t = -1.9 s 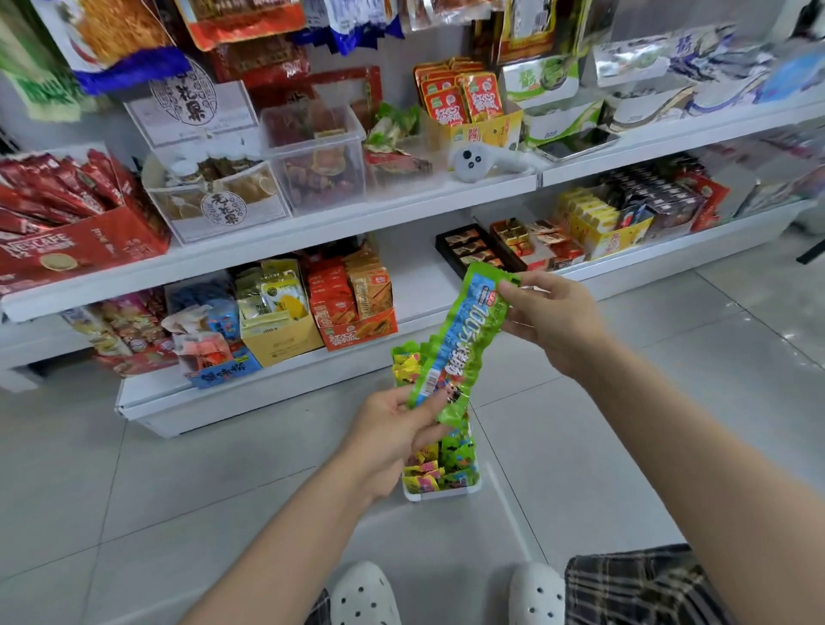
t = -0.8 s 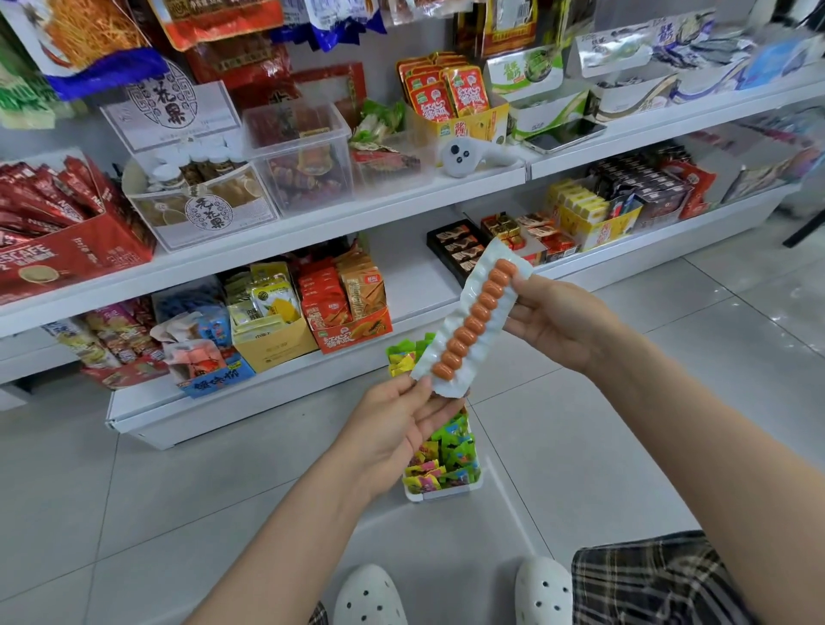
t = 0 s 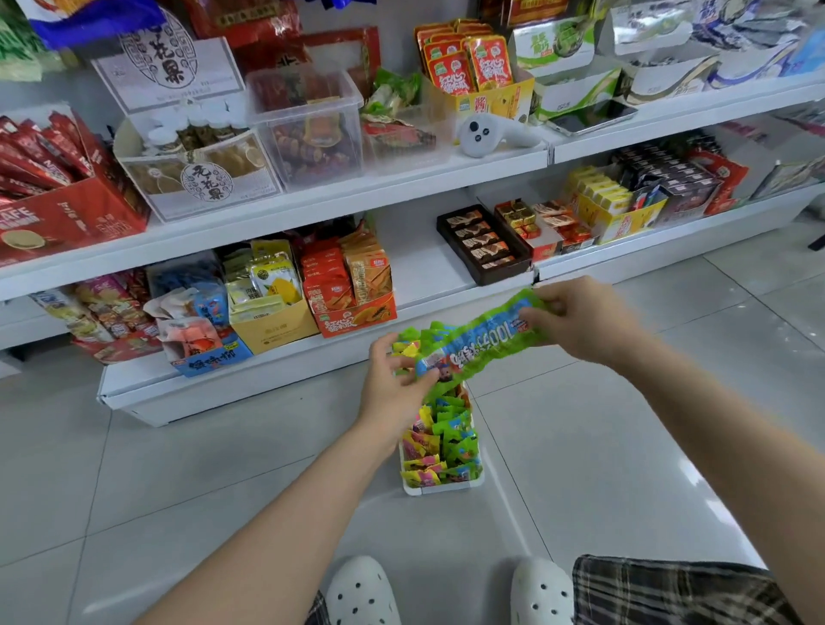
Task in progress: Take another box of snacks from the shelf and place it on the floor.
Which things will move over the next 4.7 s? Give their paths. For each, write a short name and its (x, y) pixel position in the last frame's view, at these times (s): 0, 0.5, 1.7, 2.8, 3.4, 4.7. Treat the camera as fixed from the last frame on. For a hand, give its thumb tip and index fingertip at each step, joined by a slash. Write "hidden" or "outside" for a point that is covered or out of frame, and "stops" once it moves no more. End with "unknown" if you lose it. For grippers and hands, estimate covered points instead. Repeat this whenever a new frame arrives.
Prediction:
green sausage snack packet: (480, 339) (469, 330) (438, 390) hidden hidden hidden
green sausage snack packet: hidden hidden hidden (455, 345) (469, 359) (494, 325)
left hand: (435, 368)/(406, 336) (452, 433)/(441, 384) (437, 447)/(444, 401) (449, 395)/(432, 359) (443, 400)/(450, 400) (458, 366)/(471, 361)
right hand: (522, 309)/(523, 319) (485, 309)/(481, 308) (441, 391)/(447, 385) (477, 319)/(481, 321) (496, 282)/(504, 295) (529, 267)/(506, 267)

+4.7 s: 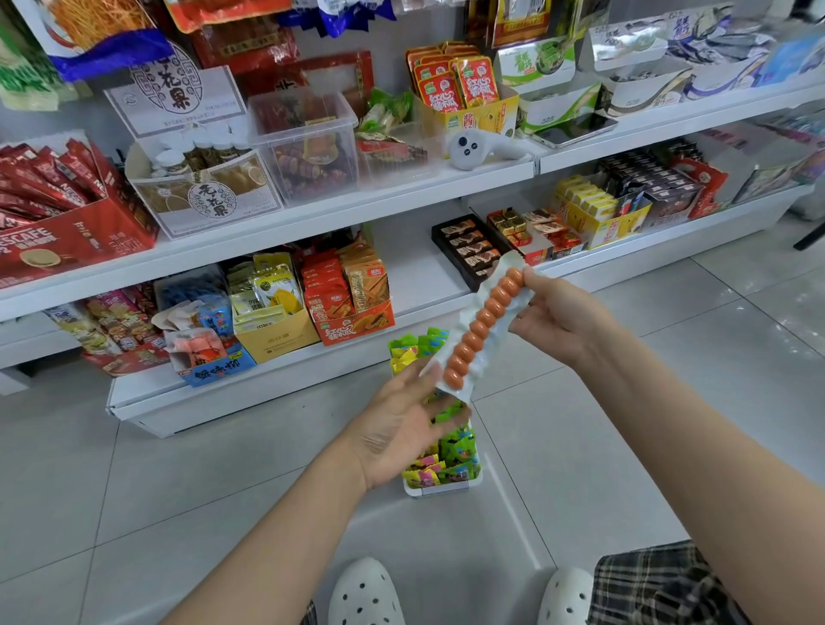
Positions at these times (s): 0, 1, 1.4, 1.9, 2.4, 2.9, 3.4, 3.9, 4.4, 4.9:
green sausage snack packet: (483, 326) (493, 308) (468, 330) (445, 376) (435, 390) hidden hidden hidden hidden hidden
green sausage snack packet: hidden hidden hidden hidden hidden hidden (468, 317) (469, 337) (475, 328) (496, 323)
left hand: (450, 364)/(463, 360) (414, 390)/(403, 373) (454, 414)/(440, 388) (443, 426)/(442, 398) (445, 428)/(443, 398) (445, 426)/(444, 395) (454, 382)/(432, 357) (428, 399)/(421, 396) (427, 376)/(414, 380) (448, 385)/(450, 386)
right hand: (515, 271)/(494, 272) (504, 285)/(508, 294) (487, 305)/(490, 314) (451, 359)/(460, 364) (439, 386)/(440, 390) (440, 374)/(443, 370) (496, 274)/(494, 277) (513, 282)/(512, 289) (527, 272)/(534, 284) (521, 272)/(518, 262)

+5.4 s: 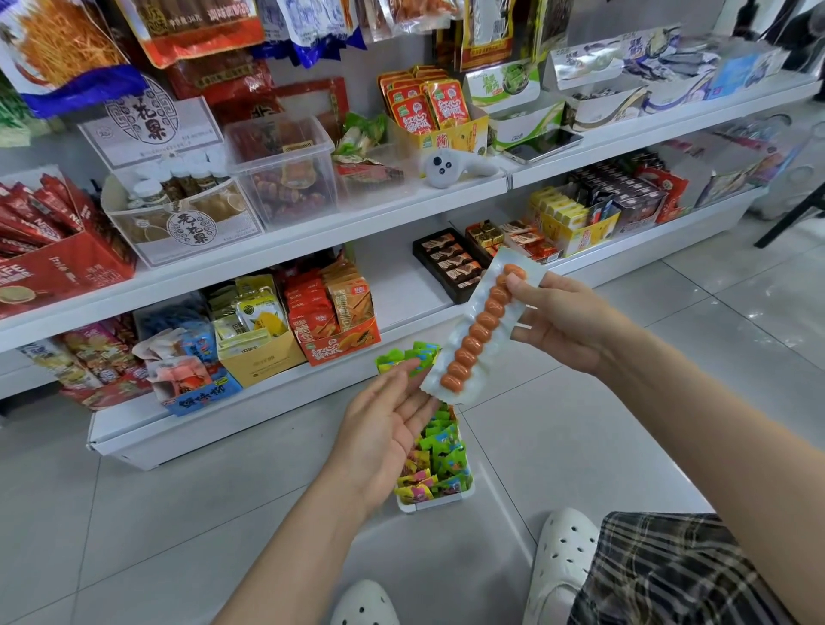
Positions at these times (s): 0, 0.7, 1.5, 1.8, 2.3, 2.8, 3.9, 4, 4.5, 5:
green sausage snack packet: (482, 327) (446, 355) (449, 346) (436, 381) (426, 400) hidden hidden hidden hidden hidden
left hand: (409, 372)/(425, 360) (412, 380)/(397, 356) (438, 423)/(430, 400) (430, 432)/(431, 405) (428, 433)/(428, 404) (432, 430)/(431, 402) (427, 392)/(438, 381) (426, 392)/(441, 385) (463, 394)/(449, 363) (471, 430)/(446, 358)
right hand: (502, 280)/(491, 279) (490, 329)/(482, 314) (473, 327)/(463, 327) (449, 366)/(438, 363) (430, 392)/(429, 392) (424, 383)/(430, 376) (516, 285)/(527, 288) (516, 282)/(531, 289) (506, 257)/(471, 278) (509, 274)/(498, 286)

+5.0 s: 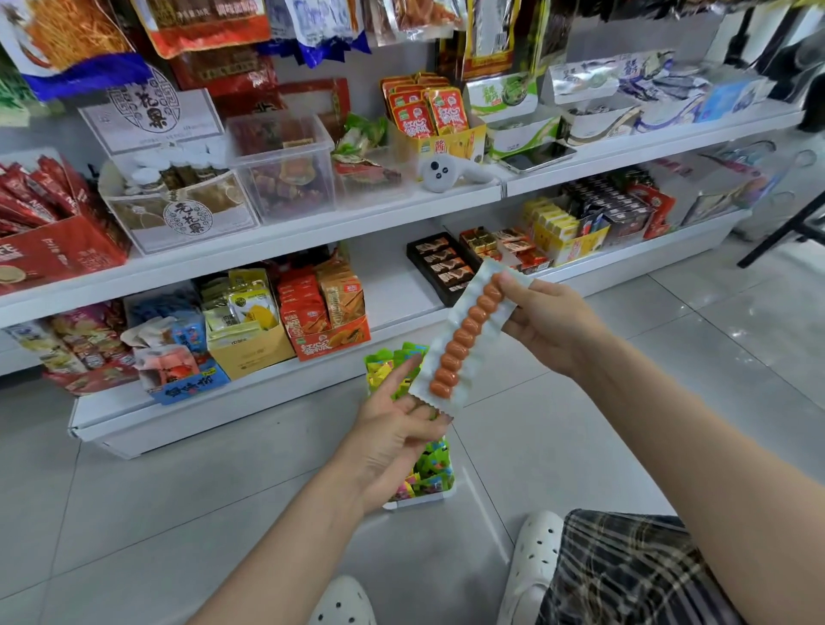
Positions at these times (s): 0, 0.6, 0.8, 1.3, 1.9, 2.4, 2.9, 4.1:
green sausage snack packet: (467, 336) (447, 347) (451, 347) (450, 324) (419, 377) (416, 388) hidden hidden
left hand: (454, 426)/(433, 356) (425, 396)/(415, 371) (412, 380)/(394, 352) (426, 418)/(413, 371) (423, 434)/(416, 398) (421, 434)/(418, 401) (422, 428)/(417, 393) (429, 389)/(433, 376)
right hand: (497, 277)/(487, 289) (489, 274)/(465, 305) (476, 310)/(473, 316) (465, 300)/(463, 302) (426, 361)/(425, 361) (415, 391)/(419, 383) (412, 370)/(412, 361) (484, 261)/(486, 270)

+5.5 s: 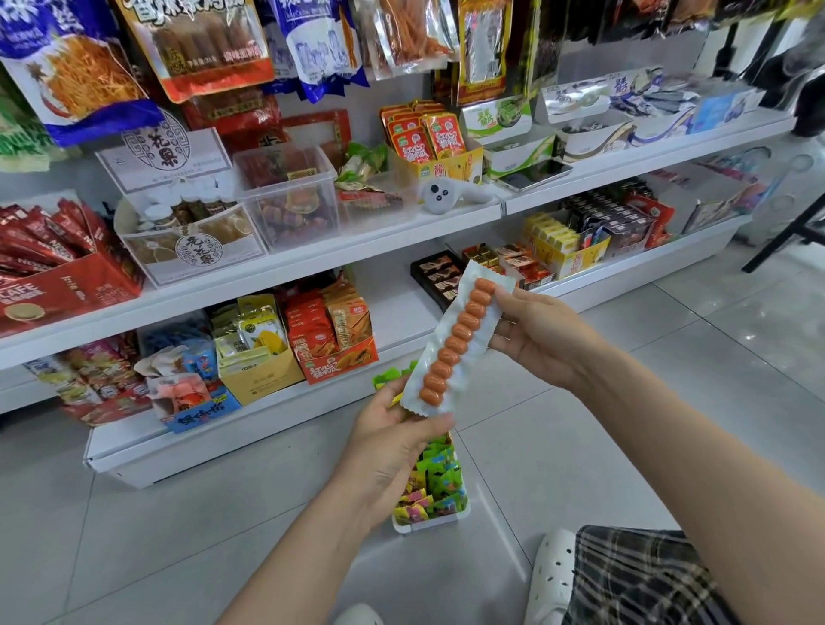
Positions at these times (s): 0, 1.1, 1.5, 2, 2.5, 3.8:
green sausage snack packet: (458, 341) (455, 345) (436, 370) (421, 390) (418, 408) hidden
left hand: (455, 419)/(433, 374) (427, 420)/(415, 390) (437, 438)/(430, 410) (433, 441)/(431, 410) (423, 439)/(421, 411) (391, 401)/(395, 390)
right hand: (490, 292)/(468, 295) (470, 319)/(468, 323) (448, 349)/(448, 357) (419, 375)/(420, 373) (416, 404)/(425, 390) (474, 282)/(481, 280)

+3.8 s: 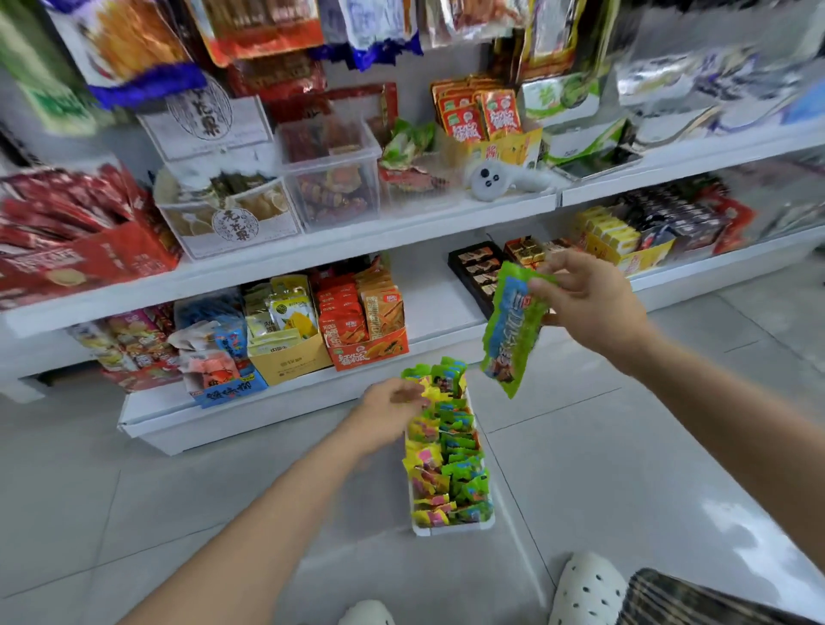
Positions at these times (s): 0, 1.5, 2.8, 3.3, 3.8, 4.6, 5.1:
green sausage snack packet: (514, 326) (495, 373) (506, 337) (460, 341) (448, 378) (447, 376) hidden
left hand: (421, 401)/(426, 389) (502, 464)/(500, 407) (436, 388)/(442, 381) (448, 421)/(440, 402) (445, 425)/(442, 400) (453, 429)/(444, 401) (453, 428)/(446, 405)
right hand: (527, 280)/(537, 278) (524, 304)/(502, 314) (521, 317)/(516, 314) (487, 324)/(478, 323) (458, 367)/(462, 370) (457, 367)/(451, 363) (446, 375)/(451, 374)

